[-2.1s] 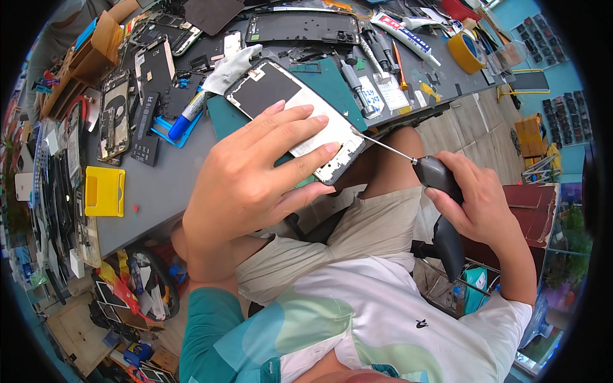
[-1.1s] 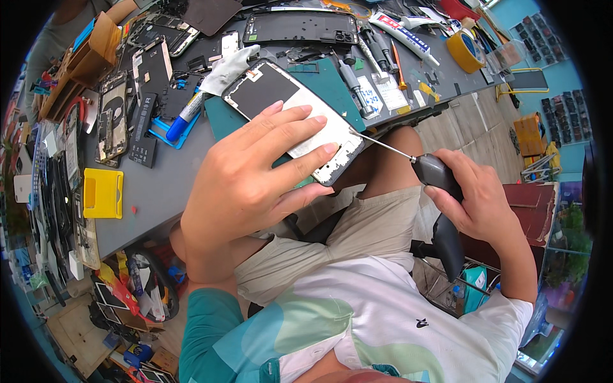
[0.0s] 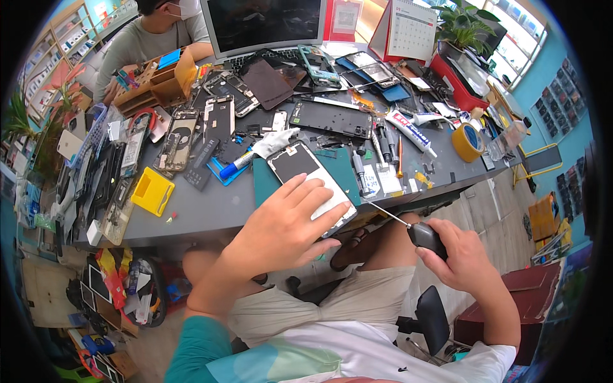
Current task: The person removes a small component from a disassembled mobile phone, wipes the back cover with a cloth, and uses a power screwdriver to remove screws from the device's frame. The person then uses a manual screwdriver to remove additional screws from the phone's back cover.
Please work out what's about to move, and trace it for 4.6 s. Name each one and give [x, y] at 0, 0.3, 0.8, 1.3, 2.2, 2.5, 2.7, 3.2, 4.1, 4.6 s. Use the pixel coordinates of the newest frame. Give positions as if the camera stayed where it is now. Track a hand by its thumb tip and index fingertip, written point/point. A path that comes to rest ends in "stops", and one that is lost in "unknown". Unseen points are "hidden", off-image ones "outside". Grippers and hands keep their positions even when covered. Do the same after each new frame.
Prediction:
black power screwdriver with long metal shaft: [426, 238] [427, 238] [438, 235] [437, 248] [431, 252] stops
left hand: [331, 243]/[348, 207] [335, 236]/[347, 201] [340, 226]/[342, 199] [333, 229]/[331, 211] [335, 224]/[336, 203] [326, 190]/[317, 135] [279, 151]/[294, 120] [278, 166]/[284, 164] [265, 165]/[277, 164] [258, 164]/[272, 166]
right hand: [420, 254]/[428, 224] [421, 254]/[430, 223] [433, 247]/[436, 225] [438, 255]/[430, 240] [433, 259]/[425, 246] [431, 258]/[424, 244] [431, 261]/[424, 246] [431, 256]/[424, 244] stops

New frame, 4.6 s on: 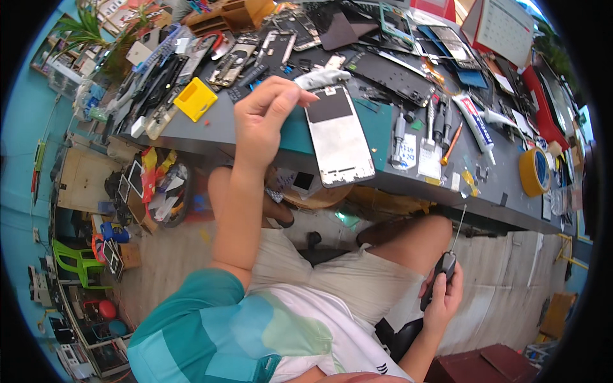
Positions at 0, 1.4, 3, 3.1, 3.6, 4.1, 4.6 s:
disassembled phone frame with silver and black plate: [338, 135] [350, 128] [343, 133] [343, 134] [346, 130] stops
black power screwdriver with long metal shaft: [443, 269] [450, 253] [453, 236] [452, 236] [451, 236] stops
left hand: [291, 91]/[307, 99] [356, 186]/[377, 172] [346, 182]/[368, 171] stops
right hand: [440, 273]/[445, 256] [433, 260]/[456, 233] [437, 250]/[460, 215] stops

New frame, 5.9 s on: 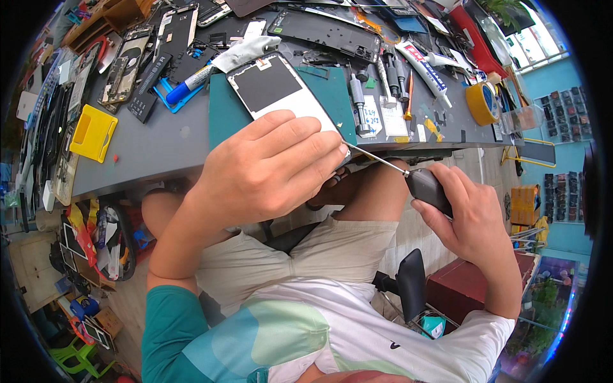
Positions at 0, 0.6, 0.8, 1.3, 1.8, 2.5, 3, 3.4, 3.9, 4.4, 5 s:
black power screwdriver with long metal shaft: [428, 189] [426, 186] [427, 186] [431, 187] [430, 187] [432, 170] [444, 163] [443, 153] [440, 151] [438, 148] [432, 143]
right hand: [418, 207]/[433, 167] [415, 204]/[429, 164] [417, 203]/[430, 163] [420, 205]/[434, 165] [419, 206]/[433, 165] [420, 190]/[437, 154] [436, 179]/[444, 136] [439, 172]/[440, 126] [435, 171]/[437, 126] [435, 169]/[434, 124] [429, 163]/[431, 119]

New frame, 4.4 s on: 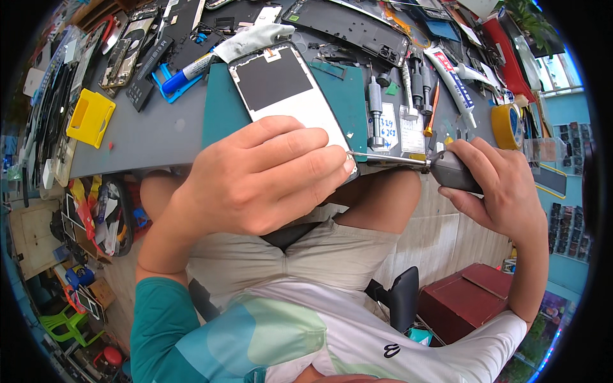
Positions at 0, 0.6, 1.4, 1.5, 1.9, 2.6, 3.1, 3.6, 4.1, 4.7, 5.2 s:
black power screwdriver with long metal shaft: [455, 171] [450, 166] [448, 162] [449, 167] [450, 171] [450, 170] [447, 161] stops
right hand: [448, 193]/[455, 144] [443, 186]/[454, 140] [442, 184]/[450, 133] [443, 187]/[451, 137] [443, 192]/[451, 143] [443, 193]/[451, 143] [441, 182]/[449, 131] [441, 184]/[449, 133] [438, 180]/[447, 130] [440, 184]/[448, 133] [439, 183]/[447, 135]

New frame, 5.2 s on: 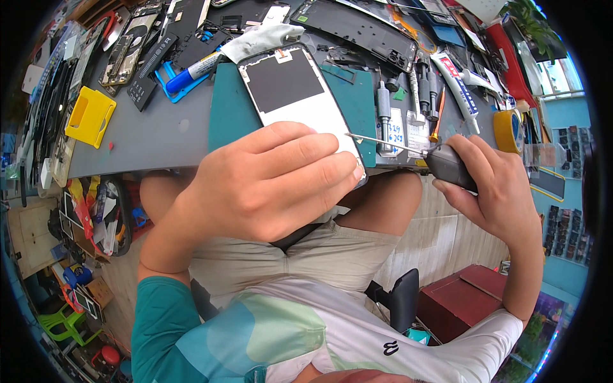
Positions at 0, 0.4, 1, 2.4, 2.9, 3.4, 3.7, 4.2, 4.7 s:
black power screwdriver with long metal shaft: [450, 166] [448, 160] [449, 166] [446, 157] [442, 149] [443, 155] [443, 156] [440, 145] [439, 151]
right hand: [443, 189]/[452, 141] [440, 182]/[450, 132] [442, 186]/[450, 139] [436, 179]/[448, 131] [436, 171]/[445, 123] [435, 176]/[446, 128] [435, 175]/[446, 129] [430, 168]/[443, 123] [430, 173]/[443, 124]

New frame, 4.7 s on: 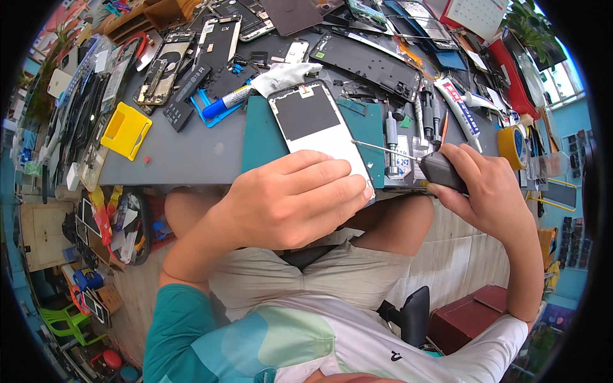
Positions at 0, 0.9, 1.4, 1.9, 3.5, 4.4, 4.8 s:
black power screwdriver with long metal shaft: [443, 171] [436, 155] [440, 169] [445, 163] [432, 153] [431, 156] [430, 159]
left hand: [336, 202]/[360, 191] [334, 201]/[358, 192] [336, 204]/[360, 190] [351, 210]/[355, 190] [333, 208]/[365, 191] [334, 209]/[362, 196] [332, 204]/[361, 191]
right hand: [435, 192]/[445, 147] [428, 176]/[439, 135] [432, 189]/[442, 147] [442, 181]/[448, 143] [424, 170]/[435, 135] [423, 174]/[433, 138] [423, 178]/[434, 141]

